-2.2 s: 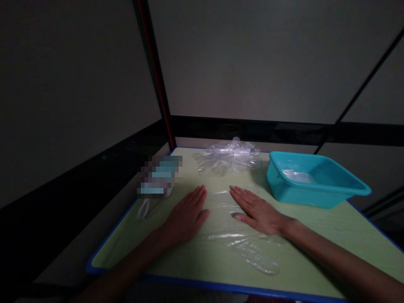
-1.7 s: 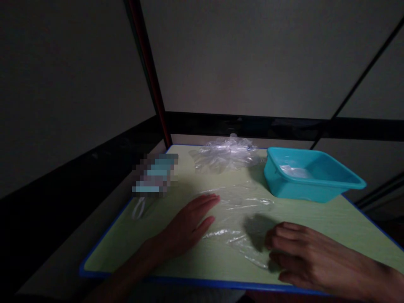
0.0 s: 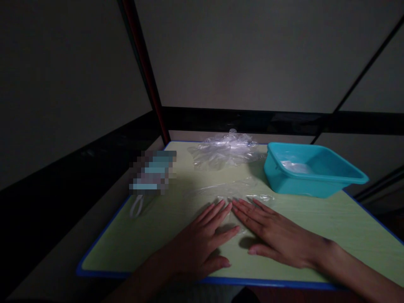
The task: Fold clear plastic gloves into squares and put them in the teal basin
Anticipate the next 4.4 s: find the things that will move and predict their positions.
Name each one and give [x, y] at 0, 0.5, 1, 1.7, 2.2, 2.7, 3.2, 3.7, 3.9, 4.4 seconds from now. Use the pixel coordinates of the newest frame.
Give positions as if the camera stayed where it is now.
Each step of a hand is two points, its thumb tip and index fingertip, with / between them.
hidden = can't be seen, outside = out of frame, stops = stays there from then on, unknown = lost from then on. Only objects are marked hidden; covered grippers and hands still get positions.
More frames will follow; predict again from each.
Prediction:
clear plastic glove: [229, 207] [228, 207] [225, 211] [223, 213] [221, 221] [224, 223] [224, 222] [224, 218] stops
left hand: [231, 268]/[241, 230] [229, 264]/[242, 231] [216, 248]/[223, 213] [204, 246]/[214, 219] [235, 284]/[243, 244] [214, 214]/[218, 190] [221, 233]/[228, 202] [230, 258]/[241, 222] [248, 287]/[261, 246] [249, 277]/[267, 257]
right hand: [251, 256]/[233, 212] [233, 212]/[226, 188] [231, 208]/[226, 188] [239, 195]/[229, 180] [214, 195]/[202, 184] [229, 201]/[220, 180] [232, 221]/[223, 193] [237, 214]/[226, 188] [238, 202]/[226, 183] [236, 188]/[227, 173]

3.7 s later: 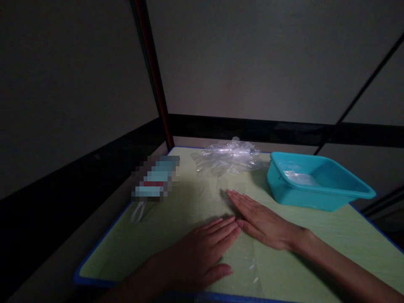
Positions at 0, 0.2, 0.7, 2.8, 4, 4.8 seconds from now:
clear plastic glove: [226, 229] [225, 227] [226, 226] [222, 197] [225, 209] [226, 208]
left hand: [231, 273]/[244, 234] outside/[264, 261] [250, 296]/[270, 274] [203, 174]/[229, 196] [213, 189]/[229, 197] [214, 187]/[229, 195]
right hand: [239, 225]/[228, 197] [240, 212]/[228, 192] [238, 197]/[229, 181] unknown

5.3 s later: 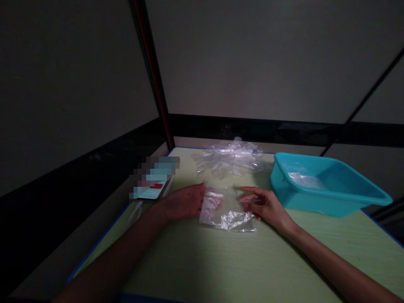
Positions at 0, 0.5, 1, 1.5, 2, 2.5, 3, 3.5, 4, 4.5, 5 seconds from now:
left hand: [207, 186]/[220, 194] [208, 192]/[205, 172] [209, 195]/[214, 181] [229, 251]/[242, 217] [230, 269]/[248, 231] [221, 221]/[225, 195] [219, 232]/[220, 194] [208, 244]/[220, 226] [206, 242]/[216, 224] [209, 240]/[218, 218] [205, 210]/[207, 213]
right hand: [243, 205]/[239, 190] [246, 205]/[240, 191] [247, 208]/[236, 197] [251, 205]/[236, 191] [249, 202]/[237, 190] [232, 227]/[227, 199] [237, 241]/[231, 203] [253, 246]/[256, 245] [254, 240]/[256, 241] [258, 229]/[254, 233] [254, 213]/[253, 218]

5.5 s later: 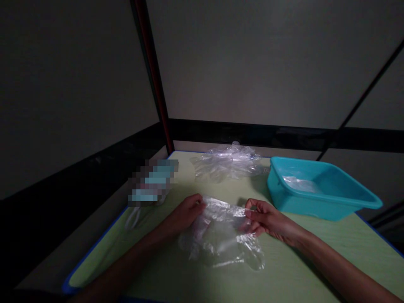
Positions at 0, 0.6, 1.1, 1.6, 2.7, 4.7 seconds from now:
clear plastic glove: [223, 229] [228, 223] [228, 219] [227, 221] [228, 222] [223, 205]
left hand: [207, 204]/[201, 210] [224, 189]/[223, 193] [209, 194]/[213, 192] [219, 205]/[226, 190] [218, 196]/[233, 203] [214, 186]/[227, 200]
right hand: [244, 211]/[249, 213] [249, 232]/[255, 233] [244, 208]/[238, 199] [233, 222]/[228, 196] [263, 242]/[262, 246] [241, 197]/[245, 202]

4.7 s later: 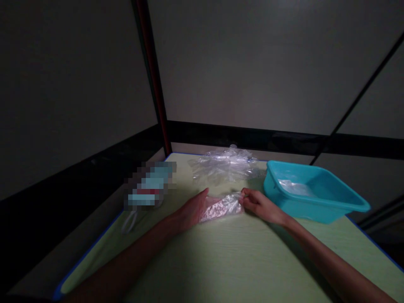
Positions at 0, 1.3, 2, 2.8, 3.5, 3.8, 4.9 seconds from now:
clear plastic glove: [221, 208] [219, 207] [222, 207] [220, 207] [221, 206] [224, 209] [226, 218]
left hand: [212, 189]/[225, 203] [208, 189]/[219, 199] [237, 210]/[231, 192] unknown
right hand: [239, 200]/[243, 204] [222, 220]/[225, 195] [224, 218]/[225, 195] [223, 219]/[227, 194] [236, 199]/[231, 192] [242, 204]/[241, 208] [244, 233]/[246, 240]

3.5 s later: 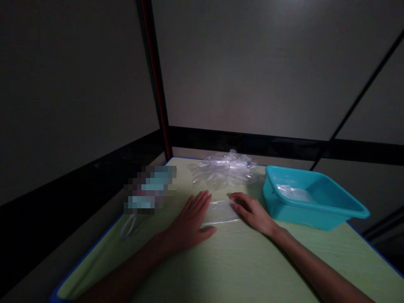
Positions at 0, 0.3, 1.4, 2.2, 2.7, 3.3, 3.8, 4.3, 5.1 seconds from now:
clear plastic glove: [220, 211] [223, 215] [225, 224] [225, 215] [222, 213] [219, 214] [218, 215] [220, 217] [221, 218]
left hand: [211, 230]/[212, 198] [205, 220]/[209, 194] [224, 248]/[227, 243] [221, 220]/[215, 236] [215, 211]/[211, 209] [212, 220]/[206, 202] [209, 214]/[209, 204] [223, 229]/[222, 209] [224, 233]/[223, 211]
right hand: [235, 204]/[230, 198] [241, 210]/[240, 213] [243, 239]/[245, 247] [235, 220]/[238, 225] [228, 209]/[230, 205] [226, 215]/[219, 201] [217, 232]/[213, 206] [220, 230]/[215, 206] [220, 231]/[216, 206]

